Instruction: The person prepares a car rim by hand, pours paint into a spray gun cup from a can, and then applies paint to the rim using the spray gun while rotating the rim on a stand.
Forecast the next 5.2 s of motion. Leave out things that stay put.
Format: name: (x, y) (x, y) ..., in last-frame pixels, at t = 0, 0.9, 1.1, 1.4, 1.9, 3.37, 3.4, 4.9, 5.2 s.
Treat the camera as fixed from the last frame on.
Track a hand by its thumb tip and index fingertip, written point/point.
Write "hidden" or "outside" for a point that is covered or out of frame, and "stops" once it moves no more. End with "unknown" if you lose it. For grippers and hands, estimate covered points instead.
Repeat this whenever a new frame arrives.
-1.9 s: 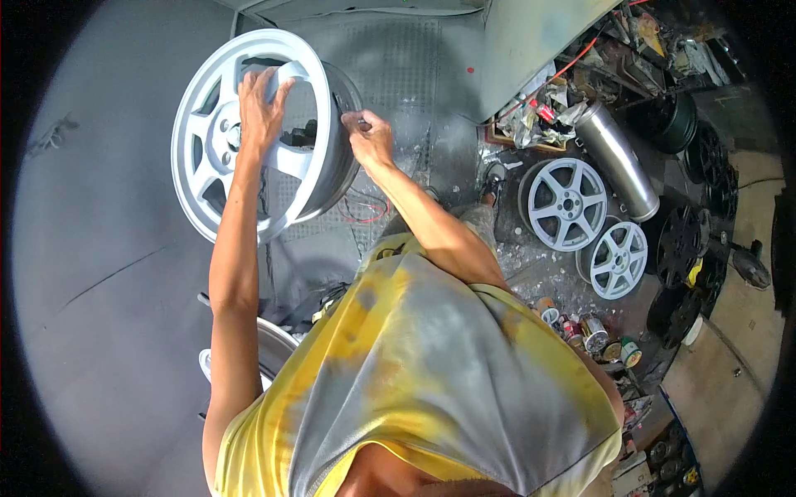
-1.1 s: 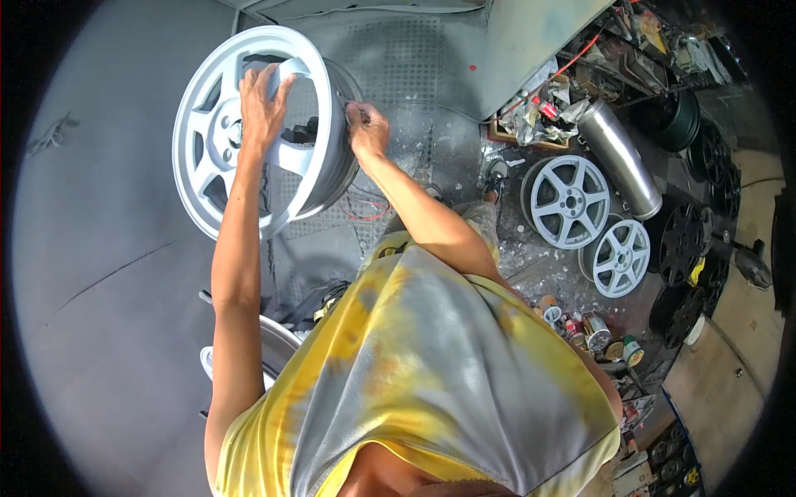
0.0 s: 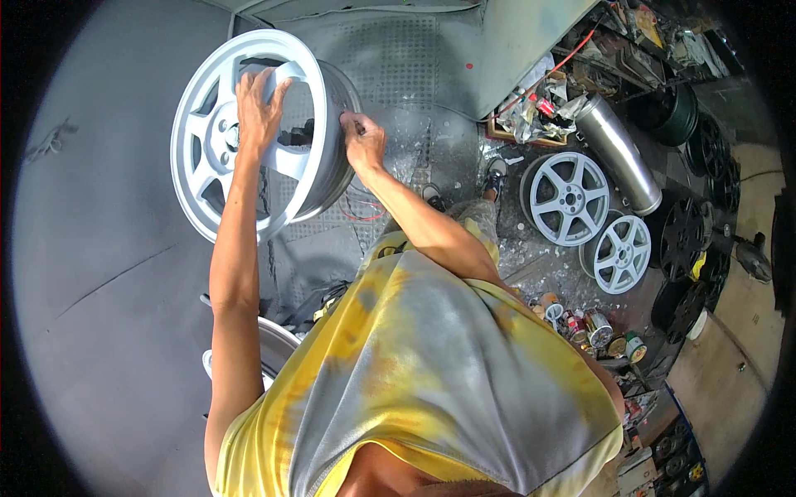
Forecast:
thin metal scraper blade: (354, 122) (353, 112) (353, 110) (354, 110) (354, 118) (361, 123) (361, 121) (458, 170) (401, 123)
left hand: (289, 82)/(272, 69) (290, 83)/(273, 71) (290, 79)/(272, 68) (292, 80)/(274, 66) (290, 82)/(272, 70) (288, 78)/(272, 65) (288, 77)/(272, 64) (371, 127)/(356, 113) (395, 122)/(382, 122)
right hand: (343, 116)/(344, 116) (343, 109)/(344, 110) (346, 104)/(346, 107) (346, 105)/(347, 107) (344, 114)/(344, 118) (346, 112)/(354, 120) (347, 109)/(354, 118) (436, 138)/(431, 141) (399, 121)/(394, 119)

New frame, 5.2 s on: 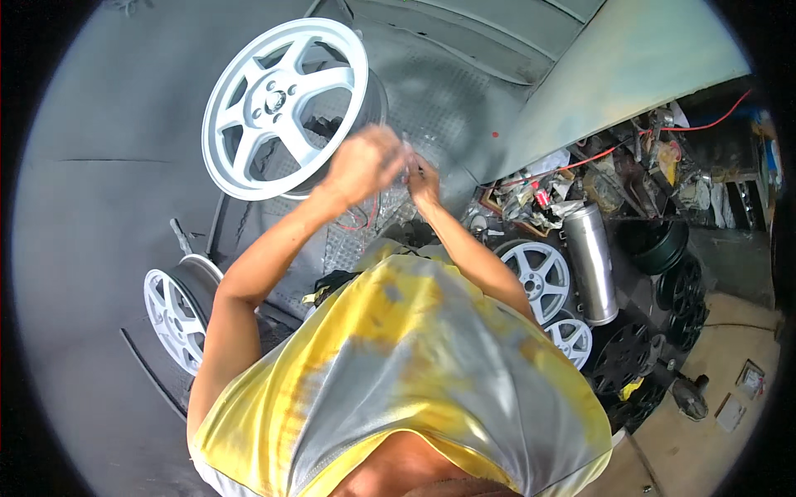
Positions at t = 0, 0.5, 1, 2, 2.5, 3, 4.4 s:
thin metal scraper blade: (409, 159) (369, 154) (368, 159) (376, 145) (376, 146) (500, 209) hidden
left hand: (403, 156)/(393, 152) (356, 123)/(348, 97) (357, 125)/(348, 101) (362, 125)/(352, 100) (361, 123)/(351, 98) (353, 124)/(342, 105) (380, 359)/(380, 358)
right hand: (408, 156)/(405, 152) (363, 151)/(368, 141) (362, 152)/(364, 145) (370, 139)/(373, 131) (366, 144)/(370, 136) (496, 210)/(495, 207) (499, 222)/(507, 225)

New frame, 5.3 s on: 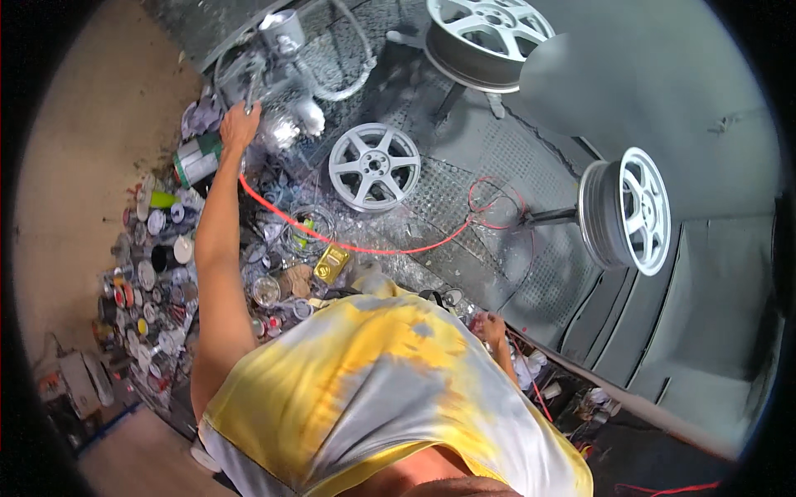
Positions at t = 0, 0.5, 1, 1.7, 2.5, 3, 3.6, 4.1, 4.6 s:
spray gun with paint cup: (261, 72) (470, 73) (682, 282) (680, 251) (697, 237) (660, 309) (631, 329) (630, 334) (660, 325)
left hand: (259, 101)/(244, 107) (425, 117)/(407, 131) (630, 299)/(630, 288) (634, 216)/(639, 210) (646, 190)/(646, 174) (643, 278)/(648, 267) (584, 240)/(595, 255) (562, 234)/(560, 226) (632, 271)/(645, 269)
right hand: (479, 311)/(475, 321) (500, 185)/(508, 169) (658, 268)/(663, 268) (655, 254)/(647, 254) (672, 243)/(667, 242) (626, 311)/(621, 309) (592, 323)/(589, 322) (592, 324)/(587, 322) (624, 317)/(621, 316)

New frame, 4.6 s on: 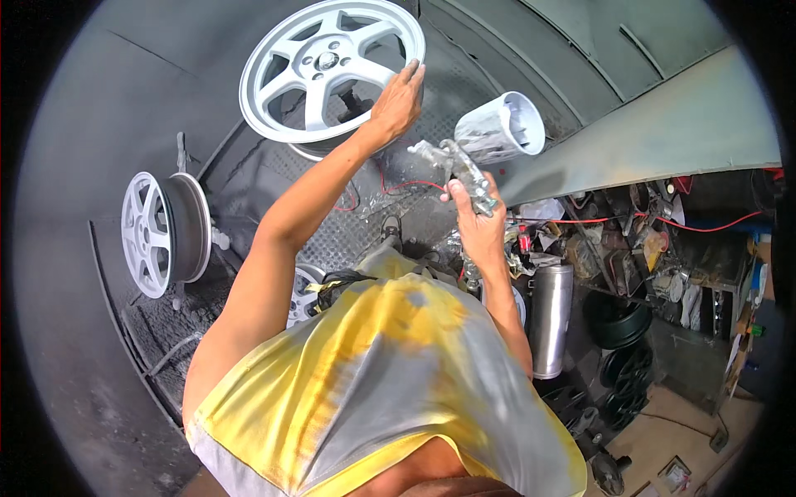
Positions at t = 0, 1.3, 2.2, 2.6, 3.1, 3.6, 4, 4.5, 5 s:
white six-spoke car rim: (332, 76) (332, 80) (333, 78) (331, 77) (333, 76) (337, 74) (336, 76) (333, 77) (374, 104)
spray gun with paint cup: (466, 162) (441, 204) (459, 190) (440, 208) (499, 180) (490, 178) (434, 206) (454, 202) (445, 213)
left hand: (418, 93)/(420, 65) (382, 95)/(381, 102) (289, 97)/(278, 120) (320, 94)/(297, 99) (298, 100)/(282, 90) (278, 80)/(280, 76) (281, 65)/(281, 66) (314, 55)/(312, 43) (416, 242)/(428, 221)
right hand: (453, 184)/(455, 176) (431, 220)/(438, 216) (446, 210)/(453, 204) (429, 226)/(435, 221) (483, 195)/(490, 190) (473, 195)/(480, 192) (422, 224)/(431, 216) (441, 221)/(449, 210) (428, 238)/(447, 227)

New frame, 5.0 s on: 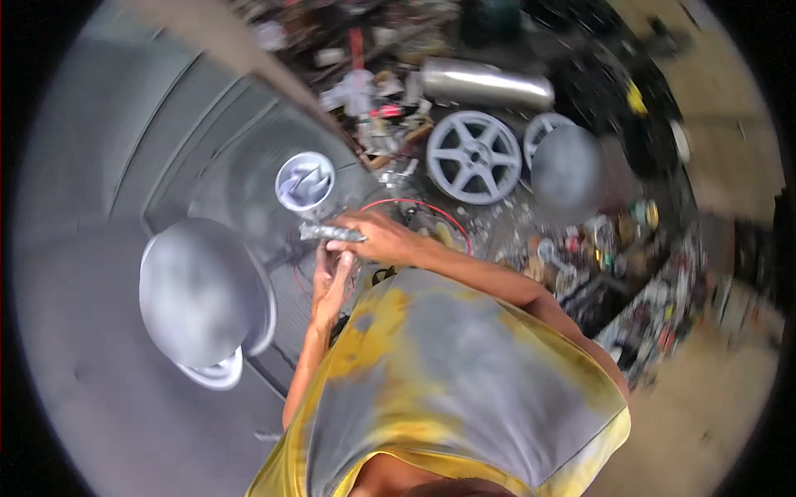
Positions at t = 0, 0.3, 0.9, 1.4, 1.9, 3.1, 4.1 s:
spray gun with paint cup: (317, 224) (403, 219) (563, 232) (589, 227) (556, 231) (554, 227) (552, 226)
left hand: (347, 254)/(334, 235) (418, 252)/(416, 244) (560, 255)/(556, 232) (582, 252)/(582, 229) (548, 248)/(550, 234) (551, 237)/(552, 230) (551, 236)/(550, 228)
right hand: (334, 249)/(329, 224) (405, 250)/(412, 225) (546, 271)/(566, 257) (546, 312)/(547, 312) (542, 273)/(539, 277) (554, 256)/(552, 260) (556, 261)/(550, 263)

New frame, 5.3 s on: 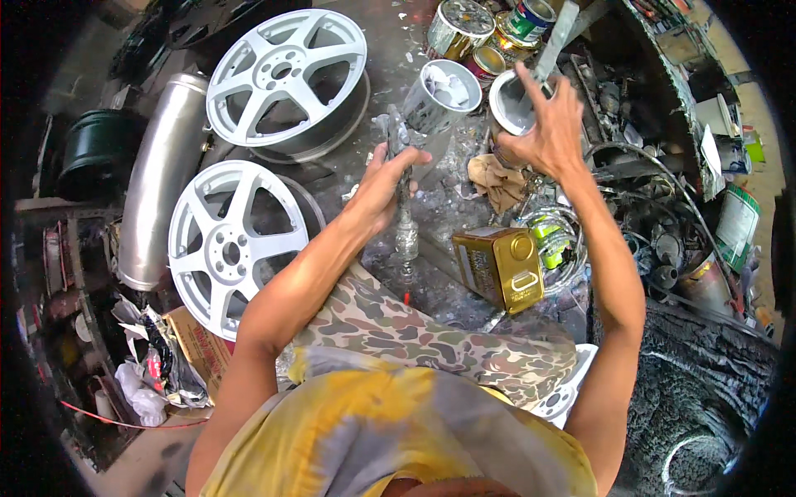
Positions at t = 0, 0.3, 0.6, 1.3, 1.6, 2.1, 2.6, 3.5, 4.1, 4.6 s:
spray gun with paint cup: (405, 139) (419, 152) (423, 152) (425, 154) (426, 155) (427, 155) (425, 156) (408, 149) (367, 163) hidden
small open orange paint can: (516, 109) (530, 86) (520, 92) (513, 98) (511, 100) (512, 102) (509, 108) (471, 152) (438, 69) (438, 69)
flat paint stirring stick: (555, 43) (541, 23) (515, 19) (486, 24) (482, 25) (487, 25) (485, 27) (503, 79) (461, 71) (461, 71)
left hand: (424, 154)/(411, 147) (434, 166)/(422, 156) (445, 173)/(424, 158) (441, 173)/(432, 165) (440, 171)/(432, 164) (447, 184)/(412, 164) (445, 182)/(433, 166) (419, 170)/(414, 159) (383, 212)/(375, 164) unknown
right hand: (510, 132)/(518, 63) (533, 110)/(516, 26) (528, 120)/(497, 29) (535, 122)/(490, 39) (534, 122)/(485, 39) (537, 118)/(489, 38) (534, 118)/(488, 38) (463, 149)/(478, 98) (455, 180)/(468, 146) unknown

